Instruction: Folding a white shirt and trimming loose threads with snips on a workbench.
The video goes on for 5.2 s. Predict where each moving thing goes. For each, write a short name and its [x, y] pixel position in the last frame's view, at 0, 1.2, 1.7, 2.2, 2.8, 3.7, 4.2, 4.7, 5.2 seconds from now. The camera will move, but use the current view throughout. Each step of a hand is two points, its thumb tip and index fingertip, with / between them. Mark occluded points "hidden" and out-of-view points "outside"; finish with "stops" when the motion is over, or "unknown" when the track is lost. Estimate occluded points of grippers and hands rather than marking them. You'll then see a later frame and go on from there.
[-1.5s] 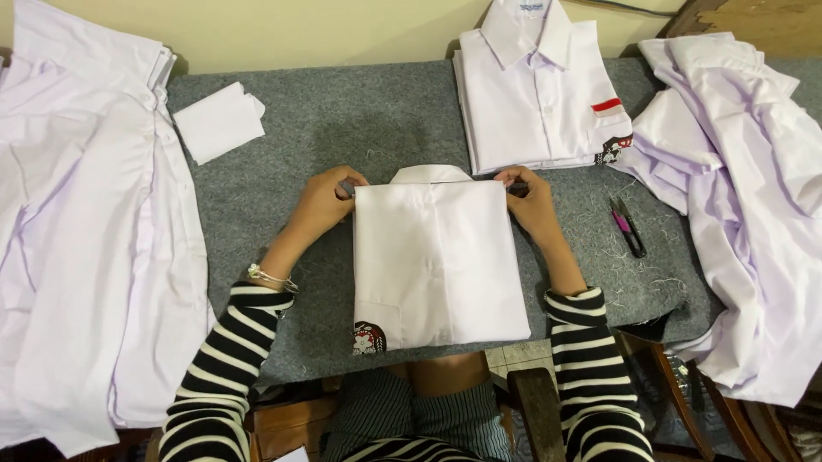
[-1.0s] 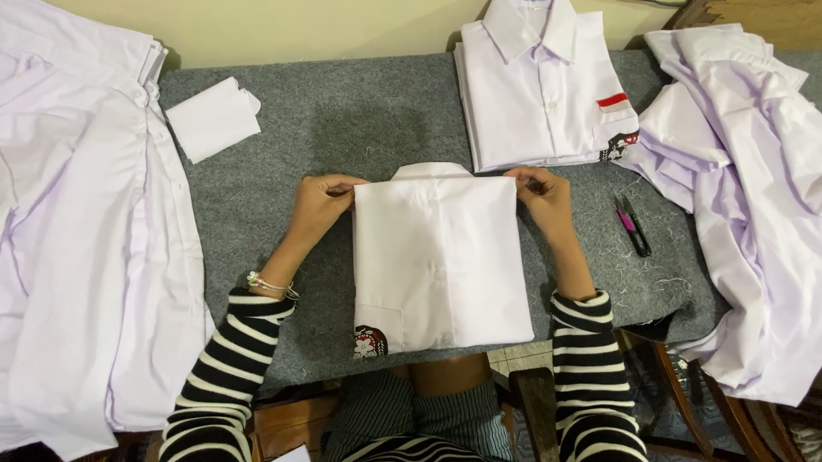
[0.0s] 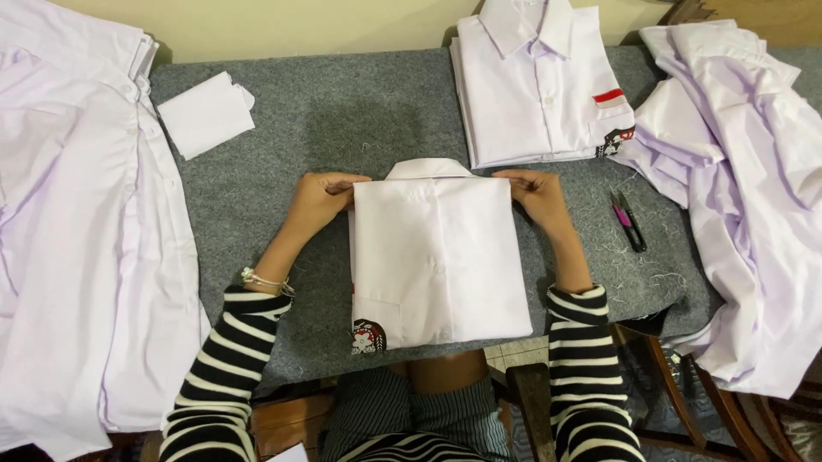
left hand: [364, 189]/[369, 179] [433, 225]/[441, 197] [458, 239]/[454, 195] [457, 235]/[449, 187] [429, 232]/[398, 188] [402, 217]/[392, 182] [411, 230]/[392, 189] [392, 215]/[361, 174] [408, 227]/[388, 190]
right hand: [505, 190]/[499, 175] [491, 187]/[499, 177] [512, 173]/[510, 170] [511, 166]/[507, 158] [440, 219]/[453, 184] [442, 219]/[456, 186] [442, 219]/[456, 184] [443, 220]/[456, 186] [373, 304]/[375, 252]

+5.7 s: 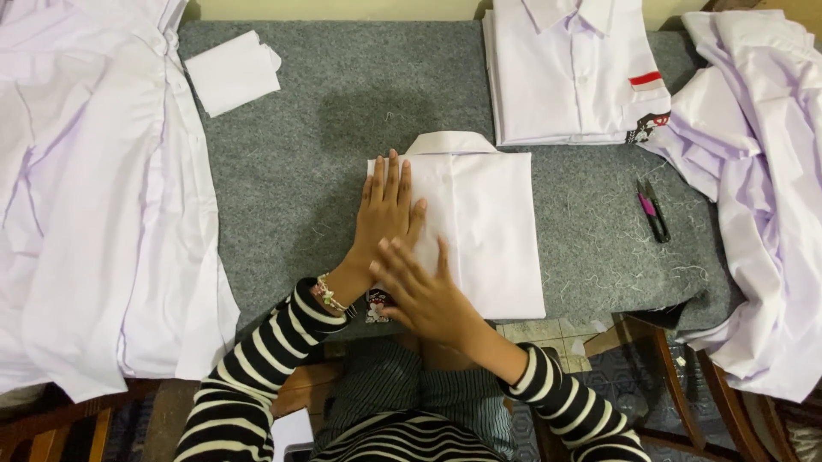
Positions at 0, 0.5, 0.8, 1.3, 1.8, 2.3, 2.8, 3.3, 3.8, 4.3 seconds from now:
left hand: [424, 203]/[408, 162] [423, 203]/[409, 163] [423, 204]/[409, 164] [424, 206]/[409, 165] [457, 183]/[457, 146] [461, 194]/[455, 154] [461, 193]/[454, 157] [460, 195]/[454, 156] [444, 192]/[429, 150] [409, 190]/[372, 153]
right hand: [375, 314]/[368, 259] [375, 337]/[357, 300] [450, 306]/[449, 259] [523, 304]/[546, 263] [458, 203]/[459, 164] [478, 200]/[477, 167] [528, 178]/[529, 151] [483, 196]/[492, 164] [454, 221]/[470, 186] [479, 223]/[510, 197]

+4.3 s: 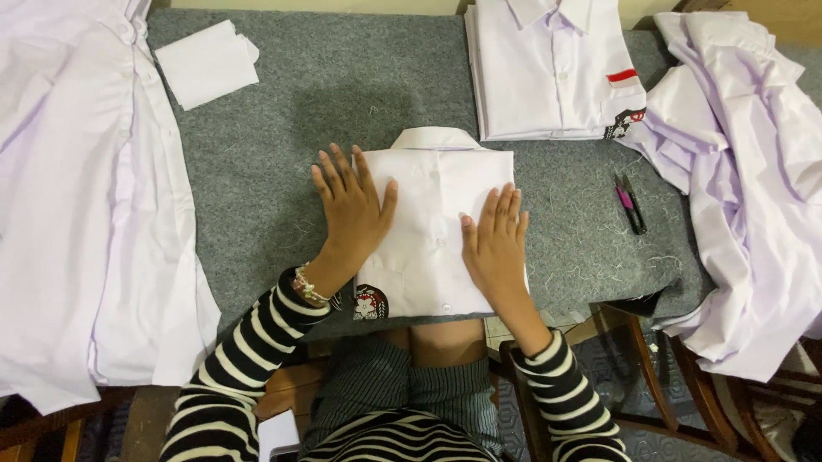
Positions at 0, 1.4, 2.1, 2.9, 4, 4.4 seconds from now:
white folded shirt with badge: [438, 230] [440, 229] [414, 191] stops
black and pink thread snips: [629, 204] [629, 204] [629, 204] [629, 204] [588, 212] [461, 243]
left hand: [394, 186]/[355, 148] [376, 213]/[354, 212] [361, 188]/[344, 152] [456, 271]/[463, 235] [497, 335]/[459, 346] [422, 276]/[424, 255]
right hand: [465, 217]/[493, 192] [507, 209]/[515, 209] [477, 194]/[485, 176] [509, 243]/[506, 220] [588, 220]/[586, 215] [468, 255]/[457, 230]

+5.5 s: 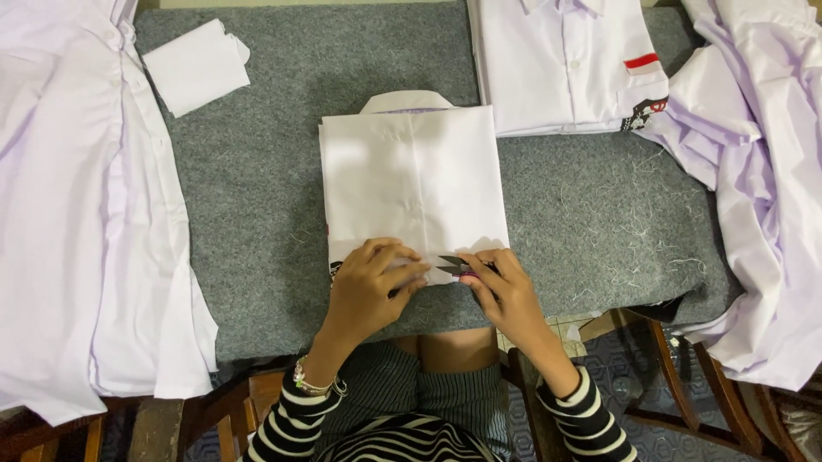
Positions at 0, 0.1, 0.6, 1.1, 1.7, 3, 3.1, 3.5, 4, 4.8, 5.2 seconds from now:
black and pink thread snips: [465, 269] [466, 269] [459, 272] [441, 286] [443, 277] [466, 277] [465, 277] [466, 283] [455, 282] [449, 277] [465, 271]
left hand: [421, 279]/[422, 271] [420, 278]/[422, 274] [420, 267]/[413, 270] [404, 260]/[402, 268] [421, 279]/[413, 272] [427, 273]/[424, 266] [430, 275]/[426, 268] [428, 276]/[422, 270] [430, 275]/[418, 260] [435, 274]/[423, 261] [434, 260]/[428, 252]
right hand: [465, 277]/[462, 256] [464, 279]/[461, 258] [462, 283]/[459, 260] [442, 281]/[429, 268] [449, 274]/[437, 264] [461, 287]/[463, 270] [460, 287]/[464, 270] [452, 289]/[464, 275] [444, 292]/[456, 283] [433, 282]/[447, 279] [455, 286]/[468, 276]

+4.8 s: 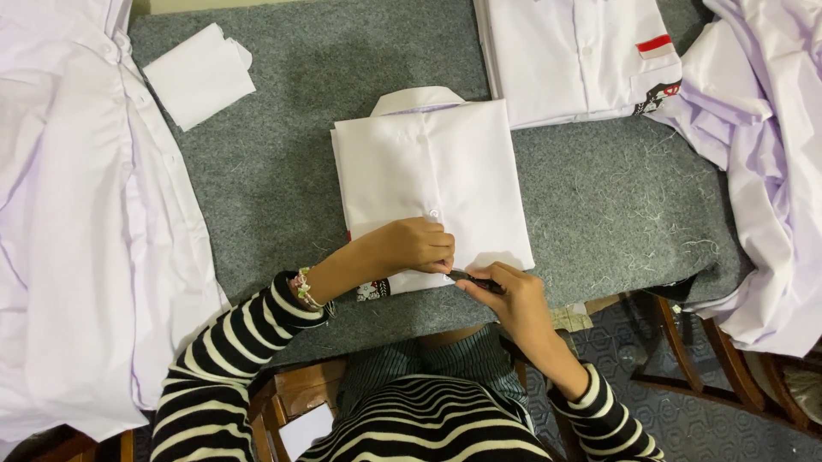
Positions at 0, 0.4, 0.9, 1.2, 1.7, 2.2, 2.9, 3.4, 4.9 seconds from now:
white folded shirt with badge: [430, 191] [430, 191] [430, 191] [430, 191] [430, 191] [430, 191] [430, 191] [433, 195] [394, 192]
black and pink thread snips: [475, 280] [489, 271] [531, 263] [480, 315] [477, 314] [462, 308] [519, 276] [579, 203] [625, 204]
left hand: [454, 271]/[441, 258] [456, 260]/[448, 252] [284, 134]/[277, 138] [266, 162]/[260, 145] [426, 269]/[435, 249] [432, 273]/[444, 248] [385, 258]/[335, 210] [371, 233]/[349, 237] [432, 233]/[427, 141]
right hand: [457, 282]/[470, 279] [477, 284]/[489, 272] [502, 267]/[508, 252] [455, 298]/[446, 287] [467, 287]/[454, 284] [458, 284]/[463, 285] [505, 272]/[501, 257] [575, 208]/[586, 200] [464, 203]/[410, 188]

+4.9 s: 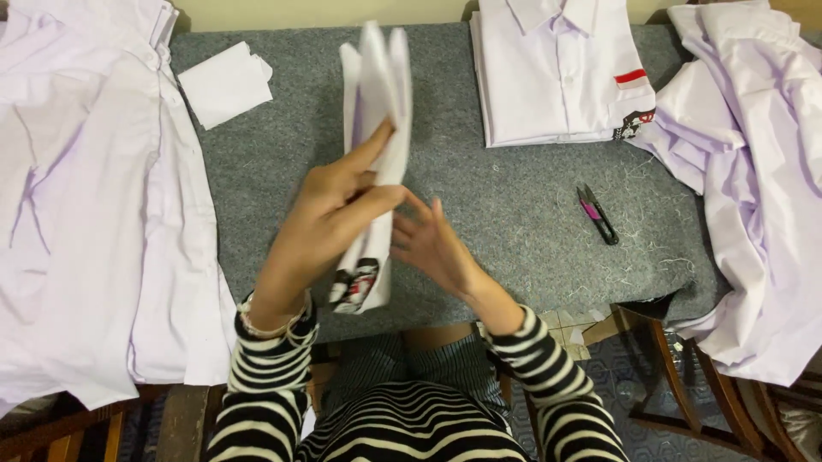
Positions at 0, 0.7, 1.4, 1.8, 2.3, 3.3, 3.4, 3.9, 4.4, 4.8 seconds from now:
white folded shirt with badge: [372, 173] [408, 227] [417, 230] stops
left hand: [396, 200]/[397, 124] [493, 247]/[500, 200] [358, 246]/[377, 227] [374, 281]/[371, 239] [422, 283]/[428, 240] [488, 294]/[492, 252] [495, 315]/[505, 274] [416, 299]/[422, 297] [343, 282]/[337, 282] [352, 285]/[336, 283]
right hand: [442, 197]/[399, 187] [511, 185]/[495, 180] [490, 203]/[489, 180] [448, 278]/[449, 237] [510, 250]/[499, 233] [535, 227]/[542, 215] [532, 227]/[539, 217] [505, 255]/[507, 250] [488, 253]/[504, 249] [489, 249]/[515, 227]

